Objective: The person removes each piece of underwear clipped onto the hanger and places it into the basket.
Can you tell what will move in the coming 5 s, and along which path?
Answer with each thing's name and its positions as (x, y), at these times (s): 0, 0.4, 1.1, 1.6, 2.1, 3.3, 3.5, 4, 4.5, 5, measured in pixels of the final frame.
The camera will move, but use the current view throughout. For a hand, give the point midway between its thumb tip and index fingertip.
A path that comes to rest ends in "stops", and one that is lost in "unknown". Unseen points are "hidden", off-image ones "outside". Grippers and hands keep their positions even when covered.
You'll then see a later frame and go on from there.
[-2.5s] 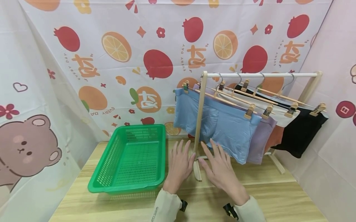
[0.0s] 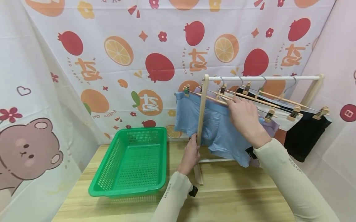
light blue boxer briefs: (218, 127) (220, 128) (227, 124) (239, 135) (251, 151) (241, 172) (237, 172) (224, 175) (217, 174) (213, 175)
wooden clip hanger: (217, 101) (218, 101) (227, 95) (241, 103) (254, 122) (243, 146) (239, 148) (226, 150) (220, 150) (216, 152)
left hand: (189, 140) (189, 141) (189, 141) (189, 141) (189, 141) (186, 141) (187, 143) (180, 147) (174, 147) (171, 149)
right hand: (221, 106) (224, 108) (234, 103) (249, 115) (261, 129) (250, 151) (245, 153) (231, 154) (225, 154) (220, 155)

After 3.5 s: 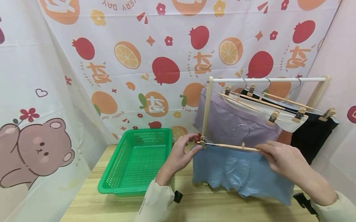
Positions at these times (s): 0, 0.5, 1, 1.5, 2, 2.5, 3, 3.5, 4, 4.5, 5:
light blue boxer briefs: (240, 171) (228, 174) (221, 173) (217, 174) (215, 174) (220, 186) stops
wooden clip hanger: (243, 148) (230, 150) (224, 150) (220, 152) (218, 152) (218, 152) (218, 152) (215, 151) (213, 153) stops
left hand: (191, 142) (185, 146) (179, 146) (176, 149) (174, 149) (174, 149) (176, 145) (195, 152) (199, 155) stops
right hand: (249, 153) (235, 154) (229, 154) (224, 155) (221, 156) (221, 156) (222, 156) (220, 155) (218, 156) (217, 157) (216, 158)

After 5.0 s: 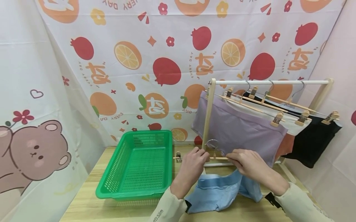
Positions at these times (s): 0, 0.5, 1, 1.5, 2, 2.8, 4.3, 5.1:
right hand: (218, 161) (223, 155) (233, 157) (235, 160) (234, 160) (232, 158) (208, 162) (211, 162)

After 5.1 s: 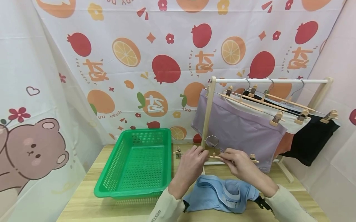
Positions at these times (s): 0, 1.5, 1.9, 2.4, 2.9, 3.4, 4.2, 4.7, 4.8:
light blue boxer briefs: (222, 194) (229, 194) (230, 196) (229, 197) (224, 192) (211, 179) (169, 145) (151, 140) (148, 141)
wooden clip hanger: (214, 157) (243, 146) (244, 145) (243, 145) (244, 146) (245, 146) (241, 150) (237, 153) (236, 154)
left hand: (199, 157) (221, 195) (217, 198) (215, 197) (210, 186) (200, 171) (157, 133) (139, 131) (136, 132)
right hand: (210, 160) (240, 150) (240, 149) (240, 150) (241, 151) (240, 151) (238, 154) (234, 157) (233, 158)

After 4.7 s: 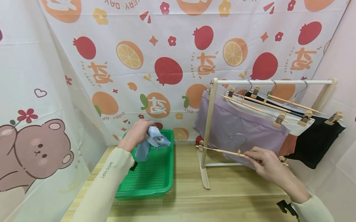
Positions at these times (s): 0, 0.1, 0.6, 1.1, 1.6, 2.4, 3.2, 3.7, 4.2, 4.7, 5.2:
light blue boxer briefs: (152, 141) (150, 142) (146, 148) (145, 153) stops
wooden clip hanger: (239, 154) (238, 155) (238, 161) (236, 162) (236, 159) (251, 149) (261, 134) (251, 115) (241, 103) (229, 98) (224, 104)
left hand: (142, 132) (139, 133) (132, 136) (131, 138) (151, 135) (195, 130) (201, 128) stops
right hand: (236, 158) (235, 159) (234, 165) (232, 166) (232, 164) (249, 154) (259, 138) (251, 120) (239, 107) (228, 103) (222, 109)

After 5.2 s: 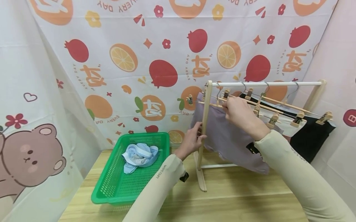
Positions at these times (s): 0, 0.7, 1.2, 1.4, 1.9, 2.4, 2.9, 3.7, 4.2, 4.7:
lavender underwear: (231, 134) (231, 134) (231, 134) (231, 134) (237, 134) (244, 134) (247, 132) (254, 145) (260, 161) (261, 174)
wooden clip hanger: (238, 106) (238, 106) (238, 106) (238, 106) (238, 105) (241, 104) (243, 98) (254, 113) (261, 130) (263, 142)
right hand: (218, 111) (221, 105) (237, 100) (235, 106) (235, 109) (236, 107) (241, 102) (252, 117) (259, 134) (261, 146)

